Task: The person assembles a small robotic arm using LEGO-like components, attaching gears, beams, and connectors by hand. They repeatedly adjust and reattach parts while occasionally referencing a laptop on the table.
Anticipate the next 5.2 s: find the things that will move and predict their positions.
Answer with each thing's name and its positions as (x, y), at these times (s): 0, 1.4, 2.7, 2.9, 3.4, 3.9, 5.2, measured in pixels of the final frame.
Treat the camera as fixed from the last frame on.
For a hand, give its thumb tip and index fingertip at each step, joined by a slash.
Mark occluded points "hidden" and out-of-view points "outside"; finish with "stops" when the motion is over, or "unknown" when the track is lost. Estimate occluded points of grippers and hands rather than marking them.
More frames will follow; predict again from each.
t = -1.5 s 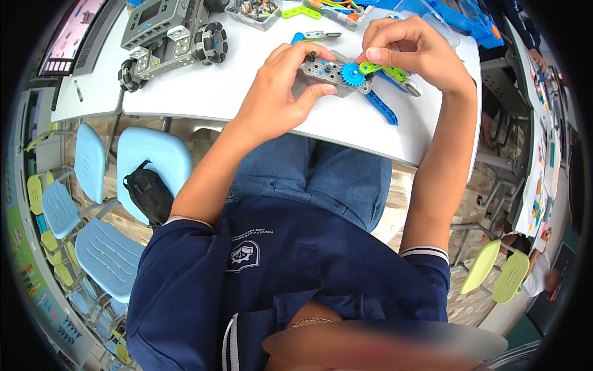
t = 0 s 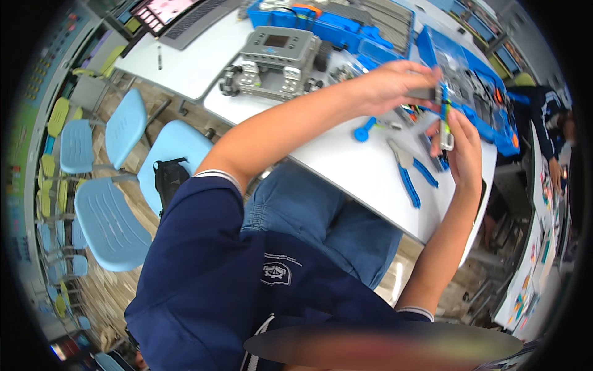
grey motor block with perforated plate: (425, 94) (429, 103) (409, 65) (407, 60) (409, 91) (413, 95) (411, 84)
claw arm with blue gear and green bent beam: (447, 114) (455, 137) (445, 86) (422, 88) (414, 123) (417, 128) (440, 118)
claw arm with blue gear and green bent beam: (375, 124) (375, 124) (376, 127) (443, 107) (455, 125) (444, 125) (448, 114)
left hand: (439, 77)/(440, 79) (431, 112)/(446, 91) (395, 30)/(423, 45) (399, 34)/(420, 55) (412, 61)/(423, 73) (418, 71)/(428, 81) (417, 85)/(414, 68)
right hand: (450, 112)/(431, 108) (457, 124)/(441, 137) (379, 136)/(380, 124) (438, 109)/(446, 99) (452, 120)/(453, 109) (440, 119)/(442, 113) (456, 106)/(437, 103)

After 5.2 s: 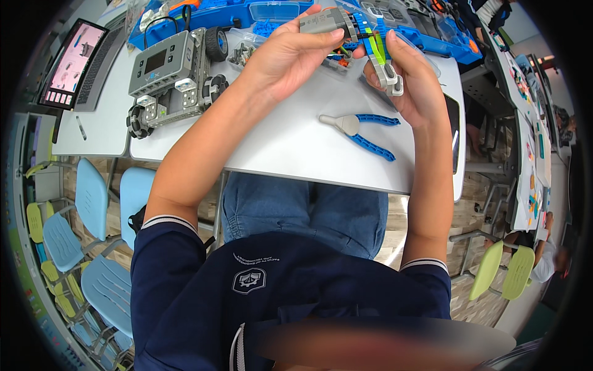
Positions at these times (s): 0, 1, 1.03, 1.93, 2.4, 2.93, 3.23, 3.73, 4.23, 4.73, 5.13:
grey motor block with perforated plate: (326, 27) (345, 30) (350, 29) (403, 39) (393, 44) (389, 45) (385, 46) (385, 47) (366, 58) (324, 115) (313, 112)
claw arm with blue gear and green bent beam: (376, 51) (384, 46) (386, 46) (434, 72) (424, 68) (421, 70) (419, 71) (418, 72) (406, 76) (367, 118) (341, 106)
claw arm with blue gear and green bent beam: (383, 45) (405, 57) (407, 55) (443, 54) (429, 51) (425, 51) (421, 50) (421, 51) (411, 60) (376, 100) (380, 72)
left hand: (331, 26)/(324, 8) (330, 13)/(351, 20) (331, 12)/(353, 19) (135, 38)/(138, 21) (126, 54)/(109, 56) (129, 54)/(108, 62) (127, 55)/(107, 62) (125, 56)/(106, 60) (115, 71)/(108, 63) (339, 132)/(340, 91) (329, 128)/(325, 97)
right hand: (391, 31)/(366, 36) (415, 43)/(385, 37) (419, 42)/(391, 30) (420, 54)/(421, 34) (410, 55)/(412, 36) (403, 55)/(406, 37) (399, 56)/(402, 37) (398, 56)/(402, 36) (382, 67)/(388, 42) (344, 127)/(341, 98) (356, 68)/(349, 56)

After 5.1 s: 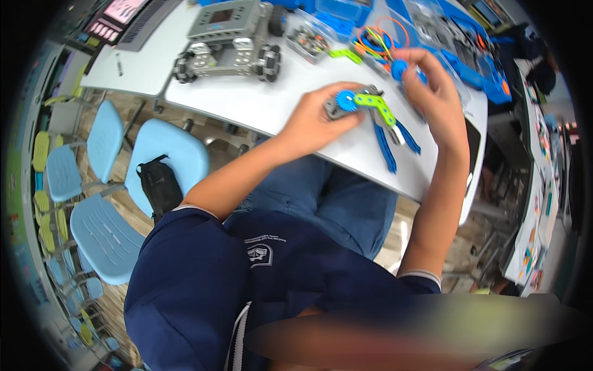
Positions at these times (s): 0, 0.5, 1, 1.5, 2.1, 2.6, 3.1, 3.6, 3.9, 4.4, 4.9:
grey motor block with perforated plate: (350, 102) (346, 113) (347, 111) (350, 114) (350, 117) (350, 117) (351, 118) (351, 120) (349, 123) (343, 129) (336, 127)
claw arm with blue gear and green bent beam: (377, 104) (373, 118) (362, 131) (374, 123) (388, 119) (388, 119) (387, 117) (386, 115) (384, 122) (375, 141) (361, 143)
claw arm with blue gear and green bent beam: (419, 79) (422, 63) (401, 131) (399, 136) (413, 128) (413, 128) (409, 129) (402, 128) (394, 139) (373, 166) (355, 173)
left hand: (362, 120)/(364, 93) (353, 127)/(361, 99) (350, 127)/(363, 92) (355, 129)/(361, 96) (356, 130)/(361, 99) (357, 130)/(362, 101) (356, 130)/(361, 102) (356, 131)/(361, 102) (356, 131)/(360, 103) (348, 137)/(359, 107) (348, 138)/(351, 101)
right hand: (399, 72)/(394, 61) (417, 62)/(408, 46) (369, 131)/(387, 114) (363, 126)/(378, 113) (378, 122)/(389, 111) (379, 124)/(387, 110) (376, 119)/(387, 107) (379, 121)/(390, 107) (374, 127)/(385, 113) (363, 142)/(376, 132) (346, 146)/(362, 132)

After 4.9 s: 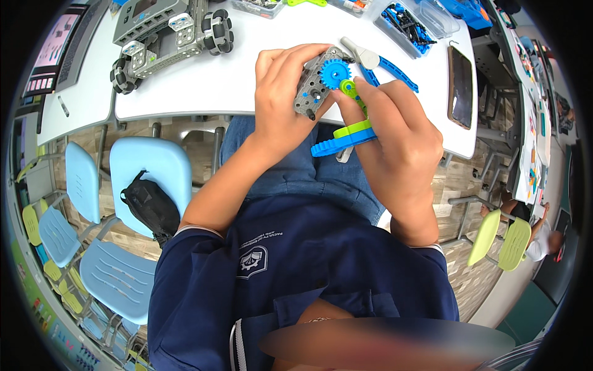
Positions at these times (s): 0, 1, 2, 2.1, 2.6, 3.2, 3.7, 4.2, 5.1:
grey motor block with perforated plate: (318, 83) (316, 90) (311, 69) (314, 68) (318, 67) (321, 69) stops
claw arm with blue gear and green bent beam: (357, 96) (356, 96) (349, 41) (348, 37) stops
claw arm with blue gear and green bent beam: (359, 133) (359, 126) (383, 84) (369, 86) (382, 74) (368, 84) (370, 89) (367, 97) (371, 94)
left hand: (334, 92)/(329, 49) (331, 91)/(324, 53) (337, 85)/(306, 44) (334, 83)/(303, 40) (350, 87)/(309, 42) stops
right hand: (339, 103)/(357, 83) (348, 104)/(355, 87) (357, 87)/(365, 66) (344, 89)/(350, 70) (375, 72)/(369, 48) (344, 92)/(342, 74) (349, 94)/(343, 74) (356, 115)/(340, 78) (355, 98)/(343, 80)

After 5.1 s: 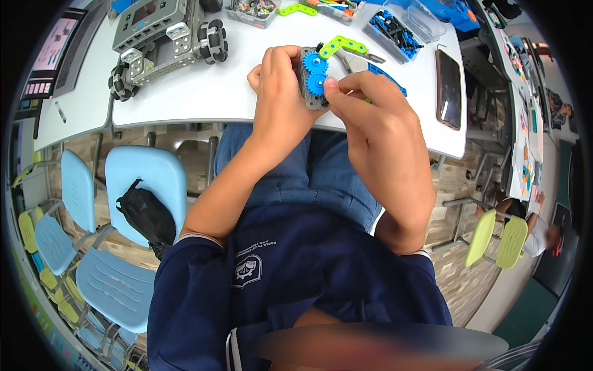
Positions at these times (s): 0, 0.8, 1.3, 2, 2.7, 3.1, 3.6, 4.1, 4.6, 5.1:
grey motor block with perforated plate: (314, 78) (318, 98) (302, 89) (303, 91) (299, 80) (289, 70) (295, 57) (292, 59) (291, 60) hidden
claw arm with blue gear and green bent beam: (340, 42) (334, 51) (315, 40) (325, 48) (327, 40) (328, 39) (327, 40) (326, 39) (327, 41) (329, 44)
claw arm with blue gear and green bent beam: (360, 99) (365, 110) (355, 105) (351, 119) (331, 101) (318, 94) (328, 93) (325, 92) (324, 95) (333, 96)
left hand: (336, 94)/(302, 54) (328, 107)/(310, 61) (323, 108)/(300, 57) (316, 109)/(302, 50) (324, 115)/(310, 41) (313, 104)/(297, 23) (327, 104)/(322, 82) (331, 103)/(318, 83) (327, 105)/(316, 88) (327, 108)/(325, 90)
right hand: (345, 104)/(333, 86) (360, 125)/(343, 103) (383, 115)/(400, 76) (370, 127)/(404, 65) (361, 96)/(367, 69) (348, 96)/(348, 76) (339, 94)/(331, 79) (336, 96)/(329, 82) (333, 97)/(329, 82) (339, 103)/(334, 85)

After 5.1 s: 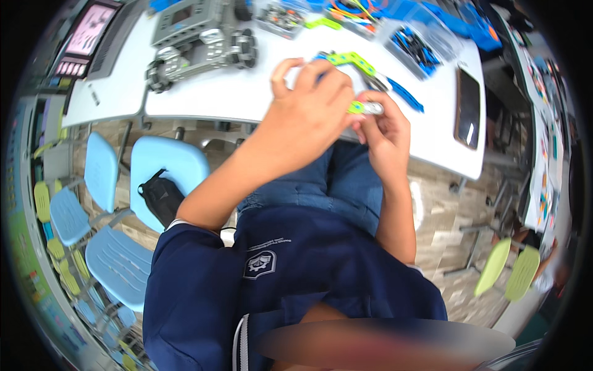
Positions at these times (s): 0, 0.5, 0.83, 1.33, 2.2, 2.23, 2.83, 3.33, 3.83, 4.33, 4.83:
claw arm with blue gear and green bent beam: (353, 108) (367, 103) (365, 103) (367, 107) (349, 113) (349, 112) (342, 104) (348, 102) (361, 106) (362, 104) (347, 103)
left hand: (346, 119)/(345, 101) (364, 114)/(350, 95) (362, 114)/(347, 95) (366, 116)/(352, 99) (348, 122)/(346, 107) (348, 121)/(346, 106) (348, 113)/(345, 98) (354, 117)/(352, 96) (364, 115)/(358, 97) (363, 114)/(357, 94) (355, 117)/(347, 88)
right hand: (359, 115)/(354, 98) (368, 107)/(367, 95) (365, 105)/(364, 96) (366, 110)/(365, 98) (357, 117)/(352, 104) (357, 117)/(352, 104) (356, 112)/(350, 95) (363, 111)/(360, 91) stops

